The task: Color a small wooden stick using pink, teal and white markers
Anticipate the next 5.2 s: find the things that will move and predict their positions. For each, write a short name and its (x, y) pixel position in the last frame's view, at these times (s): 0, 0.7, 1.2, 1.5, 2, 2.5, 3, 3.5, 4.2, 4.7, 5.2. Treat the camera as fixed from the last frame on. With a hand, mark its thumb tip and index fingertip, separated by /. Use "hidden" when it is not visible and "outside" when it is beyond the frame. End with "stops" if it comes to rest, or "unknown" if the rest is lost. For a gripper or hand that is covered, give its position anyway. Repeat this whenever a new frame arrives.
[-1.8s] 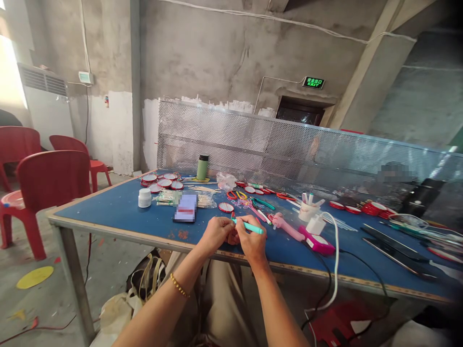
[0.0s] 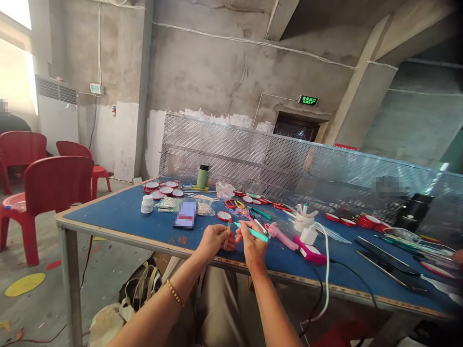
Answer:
left hand: (235, 229)/(233, 235) (235, 231)/(234, 234) (243, 231)/(239, 237) (243, 231)/(238, 238) (244, 238)/(240, 242) stops

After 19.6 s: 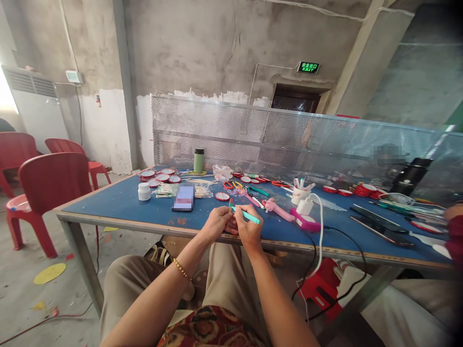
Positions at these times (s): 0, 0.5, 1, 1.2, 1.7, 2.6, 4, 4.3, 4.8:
teal marker: (246, 214) (247, 214) (246, 214) (246, 214) (246, 214) (272, 216) (264, 213) stops
right hand: (239, 207)/(236, 211) (239, 207)/(236, 211) (239, 207)/(236, 210) (239, 207)/(236, 211) (239, 207)/(236, 211) (281, 222)/(262, 208) (253, 199)/(257, 197) (252, 200)/(255, 197) (249, 194)/(252, 194)

